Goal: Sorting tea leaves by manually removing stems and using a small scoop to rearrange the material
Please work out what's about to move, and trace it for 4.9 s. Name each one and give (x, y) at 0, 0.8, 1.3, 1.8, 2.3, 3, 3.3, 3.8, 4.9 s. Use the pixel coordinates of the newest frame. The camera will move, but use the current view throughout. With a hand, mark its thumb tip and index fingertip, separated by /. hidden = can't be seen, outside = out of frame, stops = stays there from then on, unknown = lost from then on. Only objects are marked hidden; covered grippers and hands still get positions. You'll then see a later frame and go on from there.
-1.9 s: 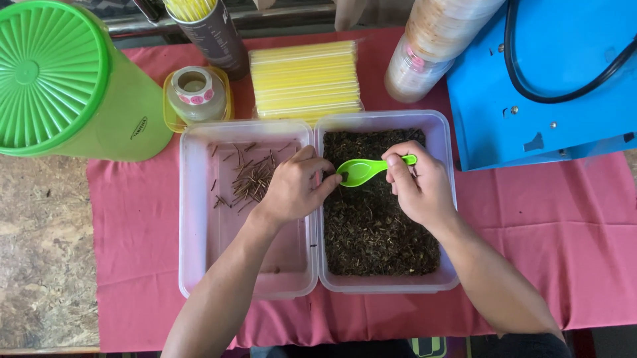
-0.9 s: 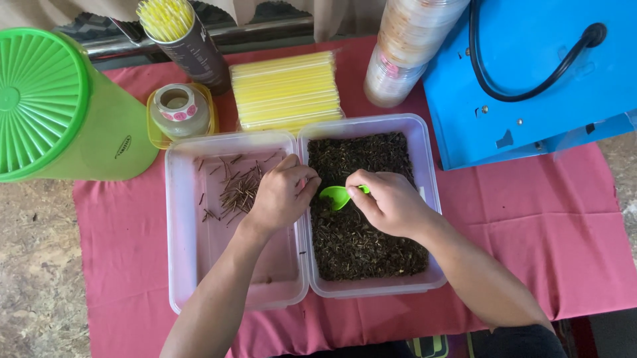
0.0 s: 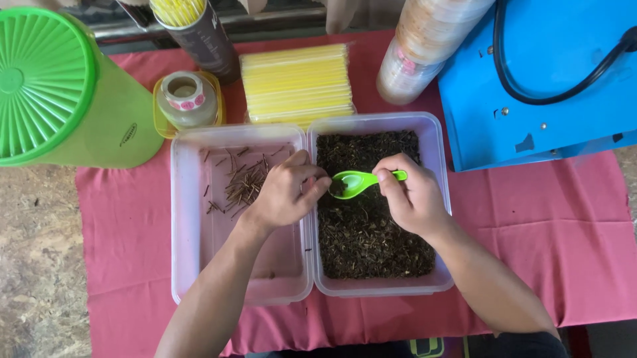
small green plastic scoop: (365, 181) (353, 184) (361, 197) (362, 192) (367, 173) (363, 170) (368, 156) (365, 169) (367, 178)
left hand: (329, 182)/(324, 182) (326, 185)/(324, 182) (335, 197)/(332, 192) (331, 210)/(330, 203) (329, 176)/(331, 175) (263, 189)/(258, 195) (293, 182)/(288, 176) (326, 176)/(324, 171) (321, 175)/(326, 169)
right hand: (383, 170)/(375, 178) (368, 191)/(359, 195) (370, 181)/(370, 192) (372, 174)/(370, 185) (384, 162)/(377, 165) (379, 167)/(372, 169) (387, 161)/(380, 154) (367, 169)/(368, 169) (369, 172)/(363, 182)

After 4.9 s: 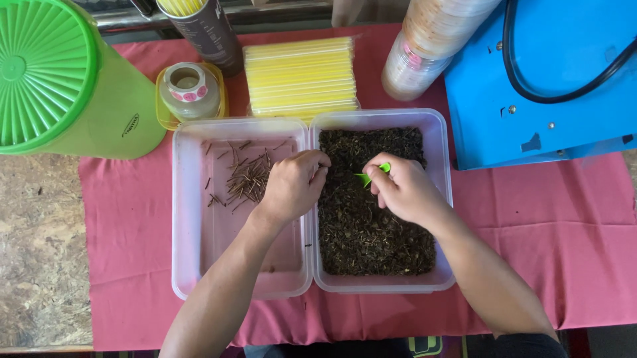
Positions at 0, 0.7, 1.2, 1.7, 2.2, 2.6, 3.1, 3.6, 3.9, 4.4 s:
small green plastic scoop: (369, 176) (389, 173) (380, 178) (388, 156) (417, 174) (390, 183) (410, 157) (395, 184) (404, 175) (395, 207)
right hand: (372, 170)/(365, 180) (399, 170)/(401, 181) (380, 171)/(375, 184) (399, 162)/(387, 156) (425, 165)/(427, 174) (387, 172)/(386, 190) (418, 164)/(412, 172) (389, 179)/(398, 199) (407, 163)/(409, 173) (392, 192)/(388, 202)

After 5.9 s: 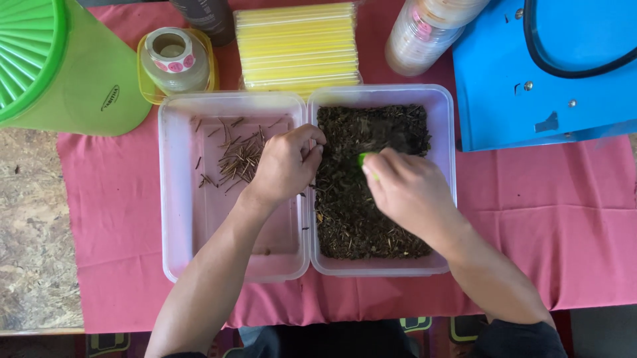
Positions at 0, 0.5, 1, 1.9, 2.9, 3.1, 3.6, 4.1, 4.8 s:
small green plastic scoop: (367, 160) (375, 165) (371, 170) (355, 180) (366, 173) (367, 175) (372, 168) (379, 159) (372, 157)
left hand: (317, 151)/(323, 145) (306, 157)/(284, 171) (316, 193)/(293, 203) (322, 166)/(325, 164) (329, 183)/(332, 173) (331, 185)/(332, 172) (332, 180)/(334, 172) (328, 160)/(336, 154) (250, 155)/(252, 151)
right hand: (373, 168)/(367, 168) (384, 161)/(383, 165) (380, 163)/(377, 170) (369, 181)/(360, 181) (382, 155)/(378, 168) (384, 155)/(381, 170) (387, 154)/(381, 163) (398, 152)/(391, 157) (392, 154)/(384, 152)

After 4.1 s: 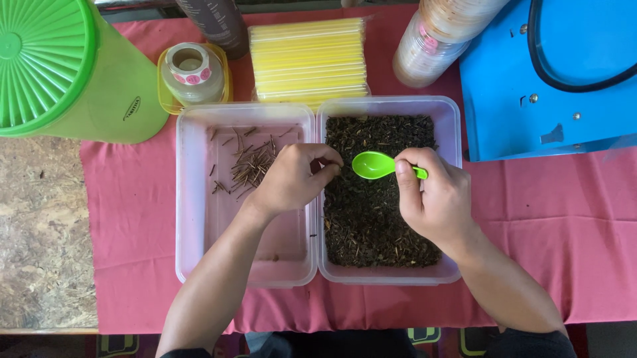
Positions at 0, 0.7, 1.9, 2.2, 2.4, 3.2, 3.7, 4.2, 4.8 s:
small green plastic scoop: (385, 167) (378, 165) (400, 162) (396, 158) (411, 159) (409, 174) (413, 198) (391, 173) (395, 165)
left hand: (336, 167)/(343, 162) (260, 162)/(262, 159) (350, 169)/(345, 169) (350, 170)/(345, 170) (347, 167)/(342, 170) (347, 170)/(343, 170) (348, 168)/(345, 171) (347, 171)/(345, 169) (354, 174)/(347, 172)
right hand: (404, 160)/(397, 164) (398, 162)/(390, 160) (404, 154)/(407, 157) (407, 144)/(405, 149) (420, 147)/(422, 151) (419, 152)/(423, 164) (412, 169)/(413, 184) (395, 151)/(397, 167) (414, 141)/(411, 156)

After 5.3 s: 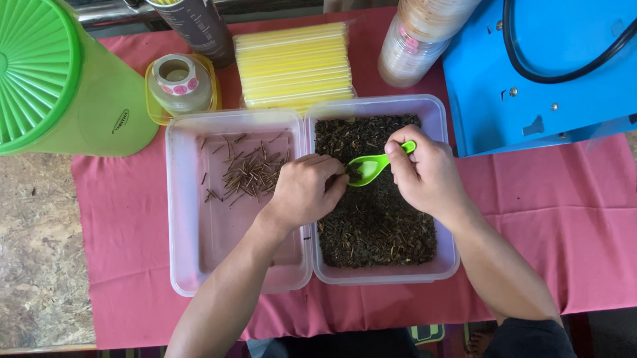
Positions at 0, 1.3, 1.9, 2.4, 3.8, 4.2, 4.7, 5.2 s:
small green plastic scoop: (376, 164) (370, 182) (354, 185) (353, 184) (354, 183) (363, 175) (376, 161) (376, 161)
left hand: (345, 176)/(339, 179) (330, 159)/(329, 165) (330, 158)/(331, 164) (327, 154)/(331, 162) (327, 157)/(328, 166) (326, 155)/(326, 163) (335, 163)/(333, 167) (334, 168)/(327, 180)
right hand: (392, 145)/(389, 157) (383, 159)/(385, 177) (363, 180)/(360, 187) (361, 176)/(358, 180) (366, 172)/(364, 179) (379, 155)/(375, 166) (398, 143)/(389, 150) (395, 145)/(390, 151)

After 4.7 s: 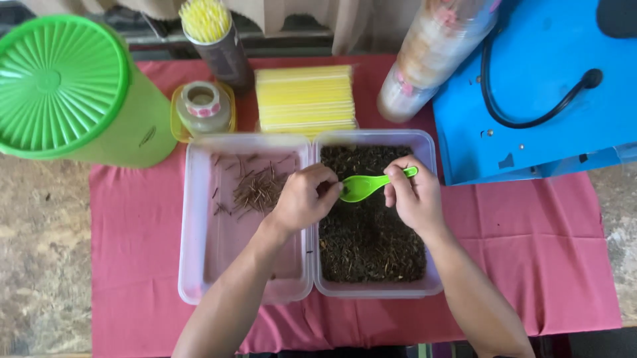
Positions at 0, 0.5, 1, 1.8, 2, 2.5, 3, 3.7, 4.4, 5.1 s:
left hand: (338, 184)/(336, 187) (337, 188)/(330, 199) (338, 193)/(328, 202) (355, 194)/(328, 198) (352, 191)/(330, 197) (346, 187)/(332, 196) (343, 184)/(331, 196) (282, 190)/(270, 194) (329, 185)/(325, 182) (339, 177)/(341, 177)
right hand: (393, 170)/(386, 175) (391, 171)/(386, 176) (391, 171)/(385, 178) (393, 171)/(386, 176) (390, 174)/(386, 179) (391, 174)/(386, 178) (399, 168)/(393, 172) (386, 179)/(380, 188) (382, 185)/(381, 181) (387, 182)/(384, 186)

